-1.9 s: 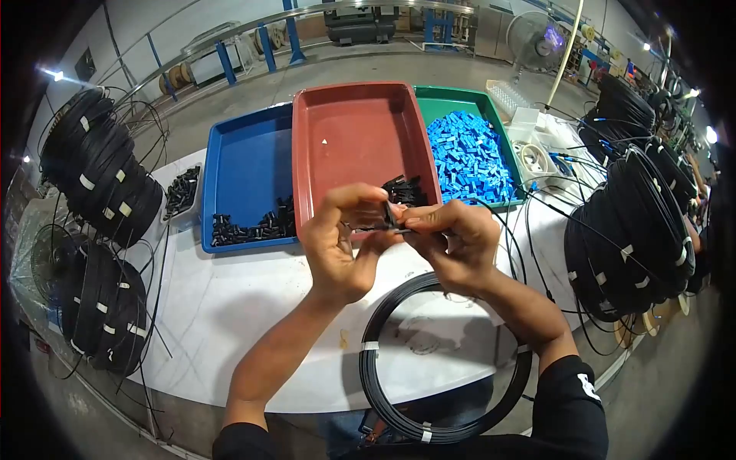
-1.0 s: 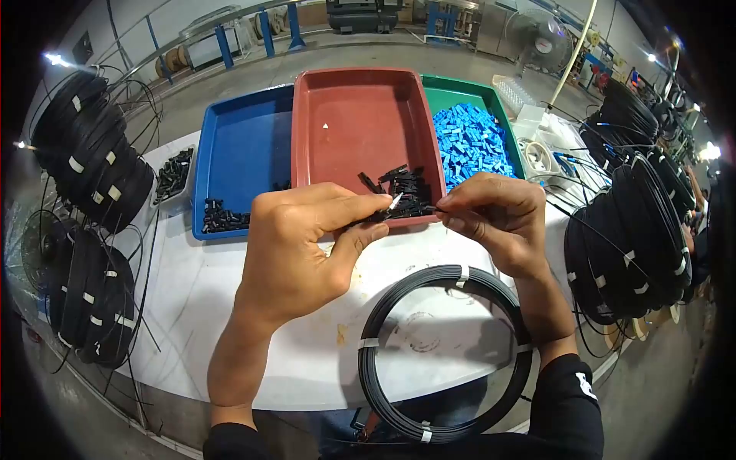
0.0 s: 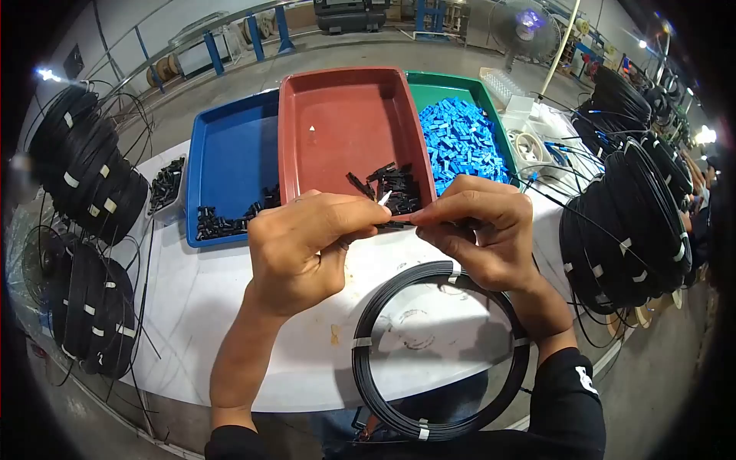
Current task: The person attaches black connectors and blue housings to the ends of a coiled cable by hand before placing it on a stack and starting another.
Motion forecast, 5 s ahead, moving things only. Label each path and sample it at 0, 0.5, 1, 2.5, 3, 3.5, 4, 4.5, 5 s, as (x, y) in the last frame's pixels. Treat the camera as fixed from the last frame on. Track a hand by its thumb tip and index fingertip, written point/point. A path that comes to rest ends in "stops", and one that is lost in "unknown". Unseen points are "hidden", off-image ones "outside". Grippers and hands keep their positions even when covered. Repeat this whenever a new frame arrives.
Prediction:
black connector body: (382, 225) (395, 229) (392, 241) (394, 262) (394, 257) (380, 242) (382, 259) (373, 241) (368, 232)
black screw-on connector boot: hidden hidden hidden hidden hidden hidden hidden (442, 248) (436, 234)
left hand: (343, 219)/(374, 208) (380, 228)/(395, 211) (375, 234)/(387, 224) (368, 242)/(386, 251) (395, 248)/(392, 246) (388, 235)/(381, 235) (388, 252)/(387, 245) (390, 241)/(369, 229) (346, 235)/(361, 217)
right hand: (427, 234)/(419, 220) (423, 239)/(418, 226) (424, 250)/(417, 237) (418, 274)/(415, 261) (424, 270)/(415, 255) (413, 266)/(419, 247) (410, 277)/(413, 257) (413, 265)/(434, 234) (415, 244)/(436, 232)

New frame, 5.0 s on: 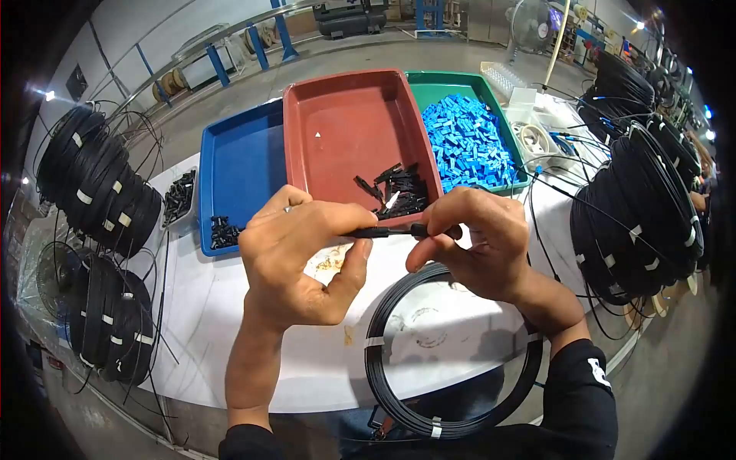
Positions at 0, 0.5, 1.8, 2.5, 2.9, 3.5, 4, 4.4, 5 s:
black connector body: (368, 232) (363, 244) (376, 259) (384, 255) (384, 271) (388, 279) (381, 221) (378, 250) (383, 233)
black screw-on connector boot: (435, 231) (422, 242) (409, 256) (409, 252) (411, 267) (410, 272) (396, 214) (390, 244) (394, 229)
left hand: (348, 237)/(359, 219) (364, 250)/(367, 233) (385, 260)/(389, 241) (391, 267)/(386, 253) (395, 277)/(390, 260) (371, 395)/(362, 260) (369, 231)/(354, 234) (372, 259)/(356, 282) (374, 249)/(368, 266)
right hand: (416, 242)/(435, 229) (402, 264)/(426, 240) (420, 259)/(421, 251) (431, 276)/(431, 257) (423, 274)/(427, 265) (428, 284)/(424, 270) (411, 224)/(413, 215) (404, 250)/(424, 246) (402, 228)/(393, 218)

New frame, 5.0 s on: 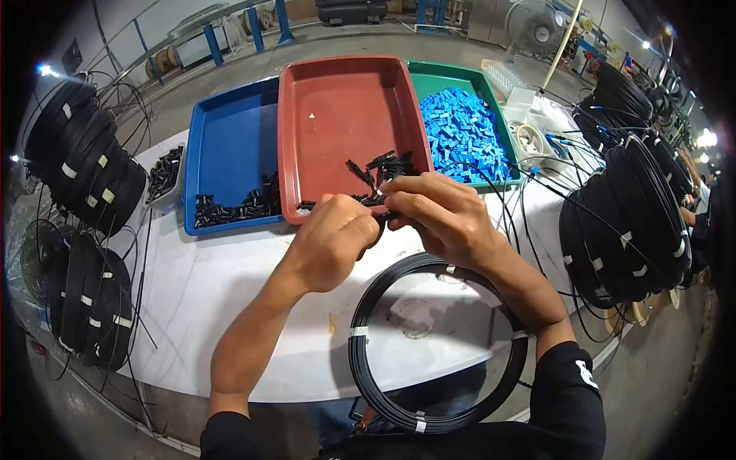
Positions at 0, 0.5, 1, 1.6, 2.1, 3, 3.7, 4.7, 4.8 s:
black connector body: (379, 217) (385, 223) (383, 220) (374, 212) (383, 225) (389, 240) (393, 239) (380, 234) (372, 231)
black screw-on connector boot: (391, 214) (404, 216) (396, 210) (387, 203) (392, 221) (397, 239) (401, 238) hidden hidden
left hand: (369, 232)/(362, 251) (368, 243)/(354, 236) (373, 223)/(353, 252) (367, 231)/(349, 232) (369, 214)/(346, 241) (373, 226)/(347, 252) (385, 250)/(367, 255) (365, 254)/(352, 248) (361, 245)/(352, 247)
right hand: (399, 214)/(392, 202) (401, 229)/(398, 215) (397, 211)/(398, 210) (397, 215)/(392, 193) (394, 233)/(399, 221) (409, 246)/(418, 248) (414, 243)/(422, 244) (400, 243)/(396, 234) (391, 241)/(387, 231)

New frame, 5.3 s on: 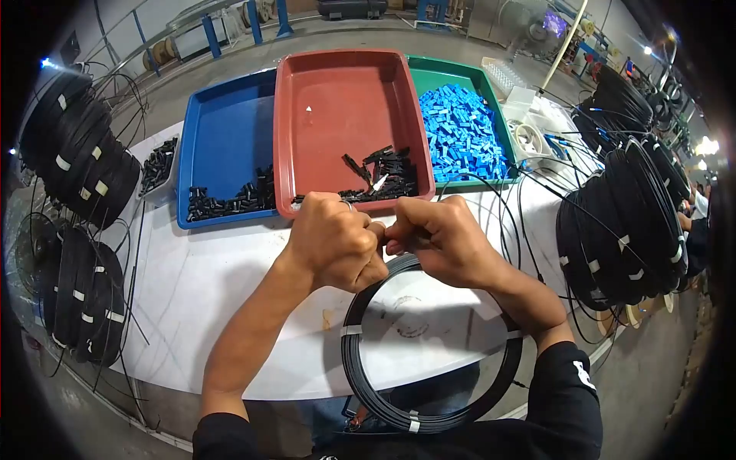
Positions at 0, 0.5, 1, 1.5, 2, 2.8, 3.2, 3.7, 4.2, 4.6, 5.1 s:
coiled black cable: (431, 342) (428, 342) (434, 341) (433, 340) (433, 341) (434, 341) (434, 343) (433, 342) (434, 342) (448, 340) (433, 343)
black connector body: (382, 239) (371, 251) (384, 209) (376, 208) (376, 211) (372, 183) (371, 187) (371, 195) (385, 205) (382, 223) (366, 217)
small translucent dust cap: hidden hidden hidden hidden (316, 202) (342, 177) (357, 181) (354, 194) hidden hidden hidden
left hand: (363, 251)/(364, 242) (344, 247)/(333, 225) (315, 189)/(326, 180) (300, 190)/(313, 187) (316, 201)/(320, 199) (336, 178)/(336, 172) (349, 185)/(351, 173) (344, 188)/(354, 182) (367, 214)/(375, 199) (370, 229)/(379, 223) (449, 145)/(443, 132)
right hand: (396, 239)/(412, 237) (381, 256)/(370, 239) (403, 213)/(398, 205) (397, 211)/(389, 205) (395, 212)/(389, 206) (388, 193)/(382, 181) (390, 199)/(384, 190) (387, 203)/(384, 195) (388, 210)/(381, 209) (386, 226)/(382, 231) (382, 221)/(375, 217)

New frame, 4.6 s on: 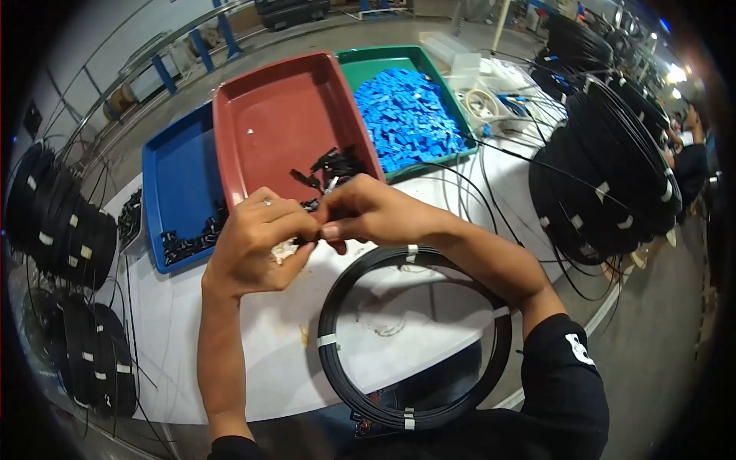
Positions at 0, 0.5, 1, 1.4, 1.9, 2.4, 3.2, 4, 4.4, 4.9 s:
coiled black cable: (414, 338) (416, 336) (414, 338) (416, 336) (402, 344) (375, 349) (369, 348) (361, 345) stops
black connector body: (319, 233) (318, 226) (321, 236) (320, 234) (287, 229) (273, 251) (266, 253) (254, 254) (249, 243) (249, 266)
small translucent dust cap: hidden hidden hidden (303, 243) (274, 233) (262, 255) (254, 257) (241, 253) (238, 241) (238, 267)
blue connector housing: hidden hidden hidden (384, 92) (235, 241) (245, 259) (246, 268) (244, 270) (244, 271) (257, 280)
left hand: (308, 243)/(312, 236) (380, 134)/(372, 122) (390, 142)/(388, 135) (384, 108)/(387, 98) (239, 245)/(233, 230) (248, 263)/(238, 255) (250, 274)/(234, 263) (254, 287)/(254, 253) (244, 275)/(236, 261) (258, 284)/(247, 256)
right hand: (324, 235)/(324, 241) (334, 226)/(328, 224) (345, 236)/(332, 226) (340, 229)/(335, 223) (294, 230)/(292, 225) (273, 255)/(274, 245) (276, 255)/(271, 245) (277, 256)/(271, 233) (285, 252)/(259, 241) (293, 267)/(242, 258)

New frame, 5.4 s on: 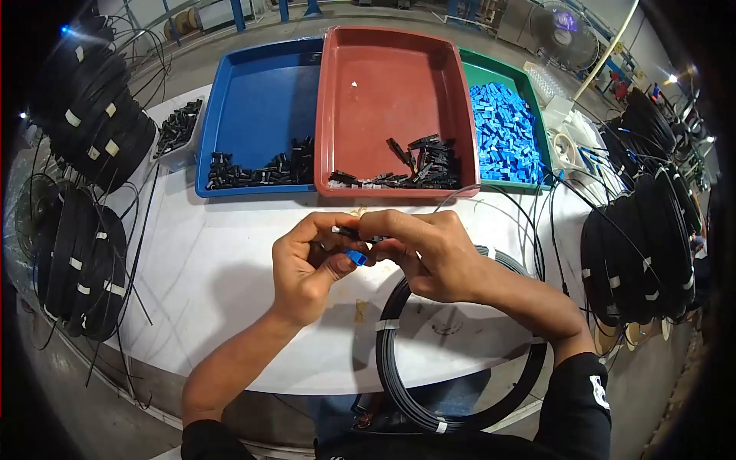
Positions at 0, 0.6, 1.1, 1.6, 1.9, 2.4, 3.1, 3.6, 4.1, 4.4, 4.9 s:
black connector body: (351, 233) (364, 232) (361, 246) (358, 255) (360, 262) (377, 217) (368, 227) (370, 236) (372, 241) (368, 257) hidden
small translucent dust cap: (336, 229) (344, 238) hidden hidden hidden (356, 219) hidden hidden hidden hidden hidden
blue connector housing: (357, 258) hidden hidden hidden hidden (314, 227) (340, 230) (345, 240) (357, 247) (361, 263) (357, 276)
left hand: (358, 256)/(353, 221) (321, 236)/(337, 227) (349, 259)/(348, 257) (344, 268)/(332, 268) (349, 274)/(336, 274) (303, 230)/(323, 212) (345, 239)/(315, 212) (347, 245)/(310, 224) (359, 270)/(330, 233) (359, 271)/(342, 261) (359, 282)/(350, 275)
right hand: (390, 251)/(355, 226) (396, 231)/(391, 215) (397, 249)/(388, 236) (394, 267)/(382, 250) (391, 273)/(381, 257) (400, 215)/(401, 208) (393, 225)/(396, 222) (395, 236)/(395, 227) (394, 246)/(387, 236) (389, 261)/(384, 254) (383, 275)/(371, 265)

